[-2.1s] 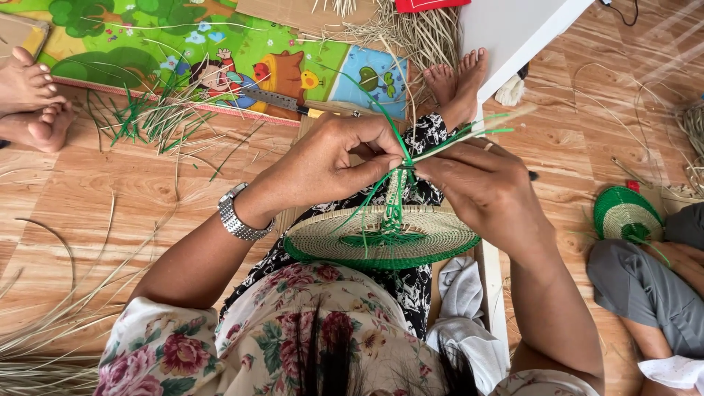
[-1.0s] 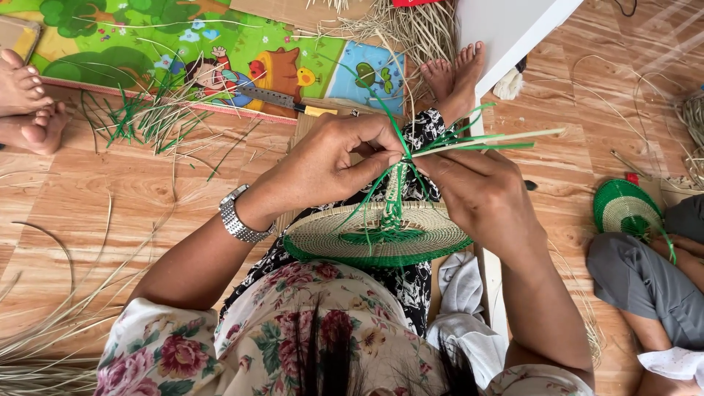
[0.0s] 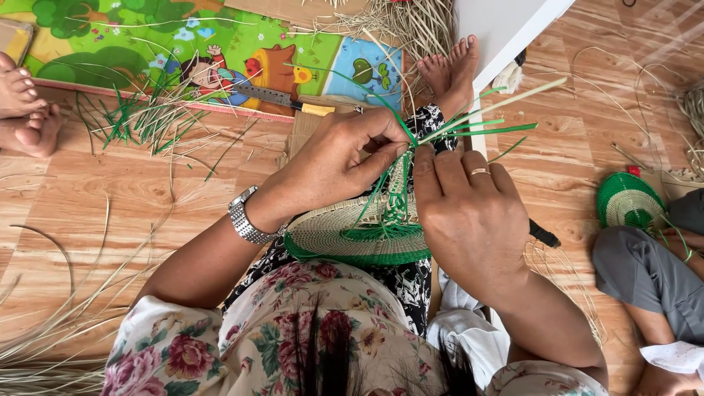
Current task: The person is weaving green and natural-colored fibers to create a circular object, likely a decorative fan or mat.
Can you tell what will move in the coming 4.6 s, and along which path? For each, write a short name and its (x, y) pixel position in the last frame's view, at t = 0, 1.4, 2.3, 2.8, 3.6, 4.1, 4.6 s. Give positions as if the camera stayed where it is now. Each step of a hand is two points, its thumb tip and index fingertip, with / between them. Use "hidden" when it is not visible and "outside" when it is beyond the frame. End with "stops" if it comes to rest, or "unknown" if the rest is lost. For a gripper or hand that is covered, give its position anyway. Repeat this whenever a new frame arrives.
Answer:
green and cream woven fan: (377, 228) (395, 226) stops
left hand: (394, 155)/(393, 156) (400, 154)/(402, 153) (396, 149)/(399, 148) (395, 151)/(400, 152) (405, 132)/(420, 130) (407, 139)/(415, 129) (422, 143)/(428, 136)
right hand: (432, 178)/(429, 138) (409, 172)/(417, 177) (410, 166)/(417, 160) (412, 161)/(416, 160) (423, 148)/(426, 144) (458, 173)/(446, 174) (455, 153)/(441, 152)

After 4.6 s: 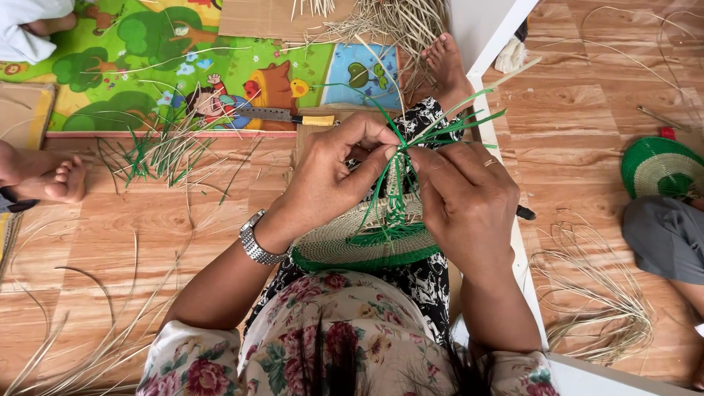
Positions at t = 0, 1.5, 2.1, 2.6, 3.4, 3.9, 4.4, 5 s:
green and cream woven fan: (380, 231) (414, 230) (421, 233) (421, 231) (418, 231) (422, 233) (418, 232) (419, 238)
black-handled metal awl: (525, 213) (628, 218) (606, 178) (589, 194) (598, 196) (557, 200) (522, 203) (509, 210)
left hand: (391, 149)/(395, 142) (446, 164)/(454, 156) (450, 175)/(457, 167) (446, 186)/(454, 168) (442, 188)/(452, 171) (442, 193)/(457, 178) (443, 183)/(448, 169) (451, 187)/(460, 175)
right hand: (423, 155)/(408, 156) (495, 160)/(496, 168) (474, 181)/(483, 184) (473, 185)/(473, 185) (465, 183)/(477, 179) (469, 187)/(493, 209) (475, 205)/(488, 200) (469, 187)/(477, 188)

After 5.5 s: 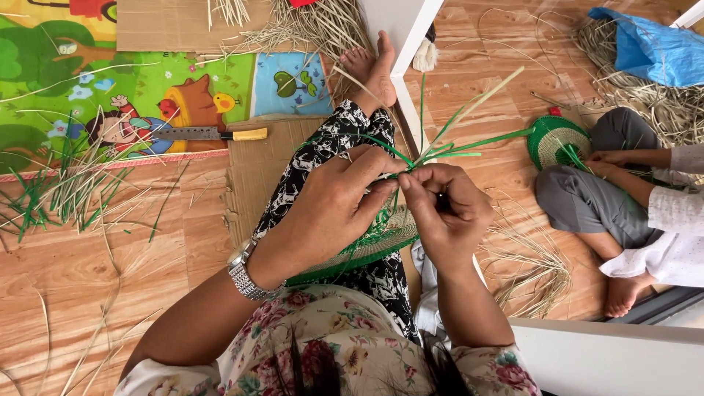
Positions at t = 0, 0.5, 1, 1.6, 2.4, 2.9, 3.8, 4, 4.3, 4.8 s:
green and cream woven fan: (368, 242) (372, 235) (367, 235) (356, 236) (347, 237) (347, 235) (346, 239) (344, 237) stops
black-handled metal awl: (442, 202) (442, 197) (446, 195) (442, 193) (499, 150) (504, 142) (515, 142) (520, 135) (516, 129) (509, 116)
left hand: (390, 189)/(395, 172) (388, 185)/(396, 164) (380, 175)/(392, 166) (367, 166)/(376, 155) (370, 161)/(374, 143) (371, 159)/(378, 133) (371, 156)/(377, 135) (372, 158)/(375, 140) (369, 156)/(375, 132) (366, 156)/(367, 145)
right hand: (406, 181)/(414, 181) (401, 185)/(412, 173) (395, 184)/(413, 174) (404, 167)/(412, 159) (397, 151)/(388, 136) (397, 135)/(389, 131) (389, 135)/(378, 146) (399, 133)/(386, 143) (400, 127)/(386, 132) (389, 137)/(375, 126)

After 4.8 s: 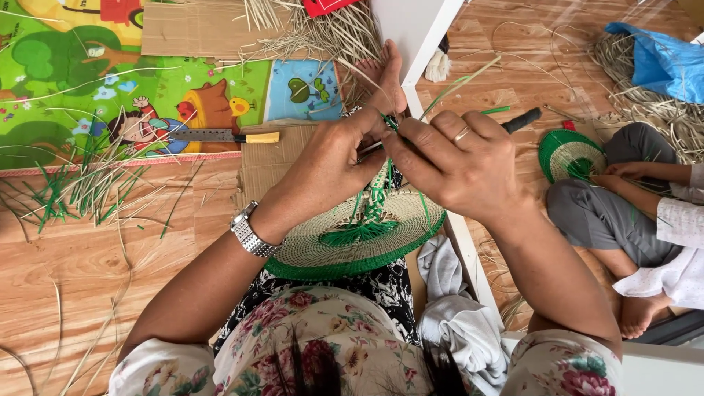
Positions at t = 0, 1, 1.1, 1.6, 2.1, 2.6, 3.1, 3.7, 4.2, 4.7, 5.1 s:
green and cream woven fan: (359, 231) (364, 226) (375, 204) (404, 178) (390, 178) (395, 179) (399, 180) (405, 184) (397, 176) (390, 182) (391, 184)
black-handled metal awl: (517, 122) (467, 250) (493, 243) hidden hidden hidden hidden hidden hidden (474, 261) hidden
left hand: (380, 160)/(382, 148) (394, 151)/(397, 130) (402, 146)/(404, 126) (405, 160)/(404, 149) (391, 171)/(394, 164) (390, 178)/(395, 170) (395, 179)/(406, 172) (407, 185)/(421, 181) (392, 178)/(404, 173) (384, 187)/(393, 178) (396, 183)/(406, 175)
right hand: (402, 141)/(390, 130) (422, 273)/(419, 230) (547, 297)/(493, 227) (403, 233)/(391, 229) (400, 195)/(387, 192) (396, 194)/(391, 185) (402, 191)/(391, 190) (410, 197)/(407, 208) (435, 220)/(432, 230) (539, 236)/(527, 245) (395, 207)/(391, 205)

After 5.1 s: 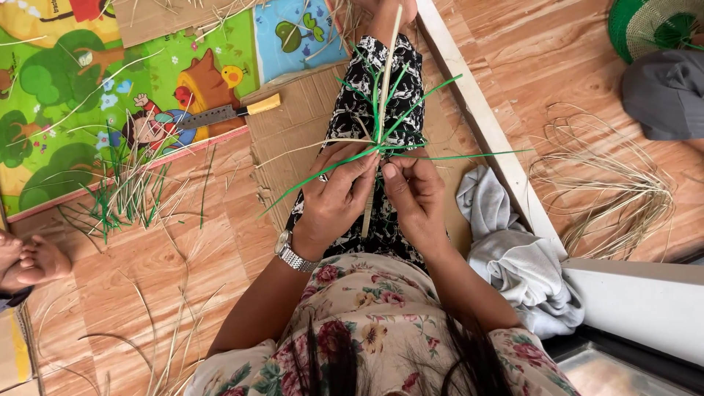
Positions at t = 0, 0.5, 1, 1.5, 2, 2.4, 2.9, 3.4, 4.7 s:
green and cream woven fan: (376, 152) (377, 153) (378, 151) (377, 151) (371, 154) (375, 152) (381, 150) (373, 143) (365, 139)
black-handled metal awl: hidden hidden hidden hidden hidden hidden (435, 180) (416, 160) (413, 161)
left hand: (377, 155)/(381, 147) (374, 155)/(384, 151) (376, 157)/(385, 152) (377, 157)/(386, 154) (372, 157)/(373, 152) (377, 166)/(376, 160) (382, 166)/(384, 164) (383, 173)/(388, 173) (372, 170)/(381, 175)
right hand: (392, 171)/(388, 169) (388, 159)/(375, 176) (388, 156)/(375, 179) (390, 159)/(388, 191) (394, 157)/(392, 150) (383, 156)/(386, 155) (391, 184)/(398, 171) (395, 179)/(396, 172) (391, 185)/(387, 177)

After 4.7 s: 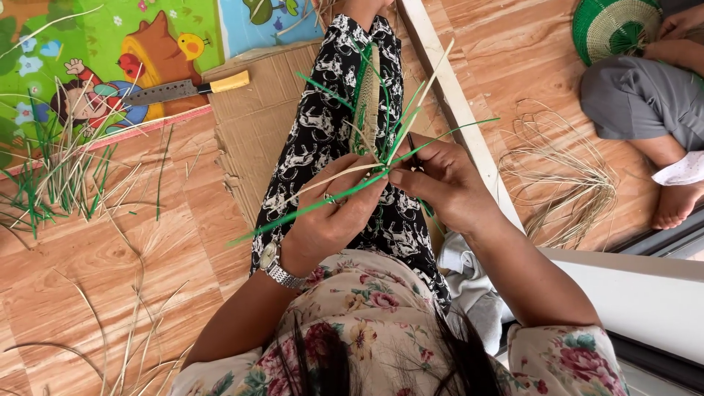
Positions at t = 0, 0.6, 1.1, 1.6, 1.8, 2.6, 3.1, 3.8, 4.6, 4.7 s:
green and cream woven fan: (368, 132) (360, 145) (375, 144) (381, 142) (373, 145) (373, 145) (367, 147) (375, 158) (356, 211) (355, 211)
black-handled metal awl: (415, 157) (432, 166) (423, 161) (424, 163) (412, 165) (405, 167) (445, 180) (545, 166) (360, 254) (352, 257)
left hand: (376, 166)/(390, 171) (357, 158)/(364, 162) (370, 166)/(381, 170) (380, 167)/(387, 178) (370, 164)/(377, 174) (370, 164)/(378, 168) (363, 159)/(370, 165) (340, 155)/(326, 140) (339, 161)/(342, 136) (333, 163)/(342, 135)
right hand: (391, 182)/(387, 173) (408, 170)/(407, 172) (386, 174)/(383, 163) (386, 169)/(387, 168) (383, 174)/(381, 176) (385, 163)/(382, 168) (428, 176)/(426, 178) (529, 151)/(528, 155) (332, 216)/(325, 213) (325, 218)/(321, 218)

